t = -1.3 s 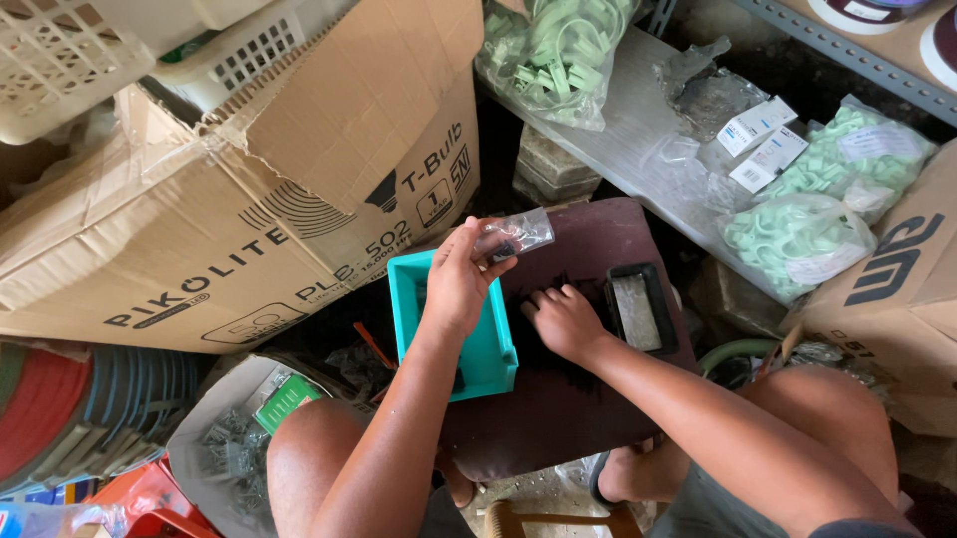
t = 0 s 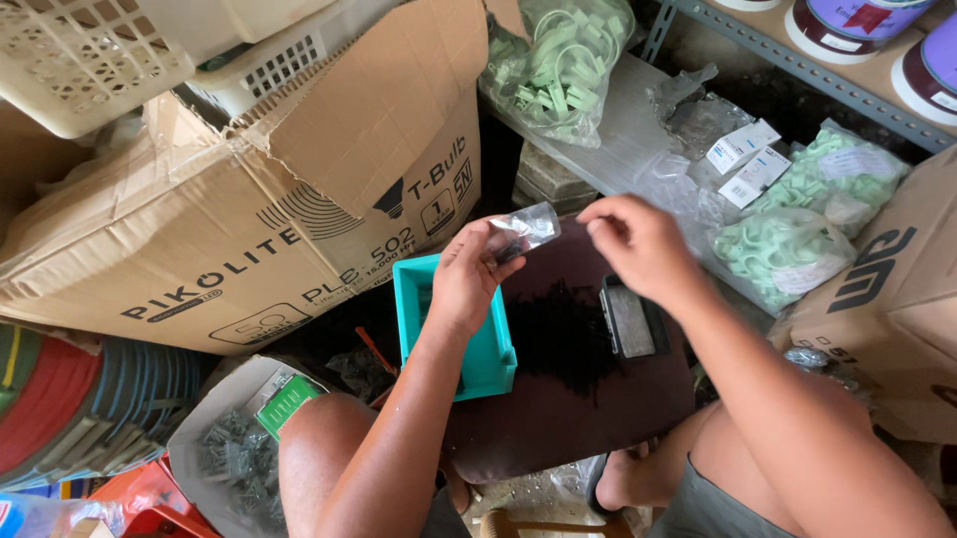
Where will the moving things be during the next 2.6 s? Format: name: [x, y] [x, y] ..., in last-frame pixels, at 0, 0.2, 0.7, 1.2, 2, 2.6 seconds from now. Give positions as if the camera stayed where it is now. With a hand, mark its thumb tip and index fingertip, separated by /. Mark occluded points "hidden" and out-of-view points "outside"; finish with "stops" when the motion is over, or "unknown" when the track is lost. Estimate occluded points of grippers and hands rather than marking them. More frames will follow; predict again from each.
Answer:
right hand: [591, 225]/[581, 215] [598, 220]/[600, 201] [564, 229]/[555, 220] [547, 258]/[543, 245] [563, 238]/[562, 231] [538, 345]/[546, 347]

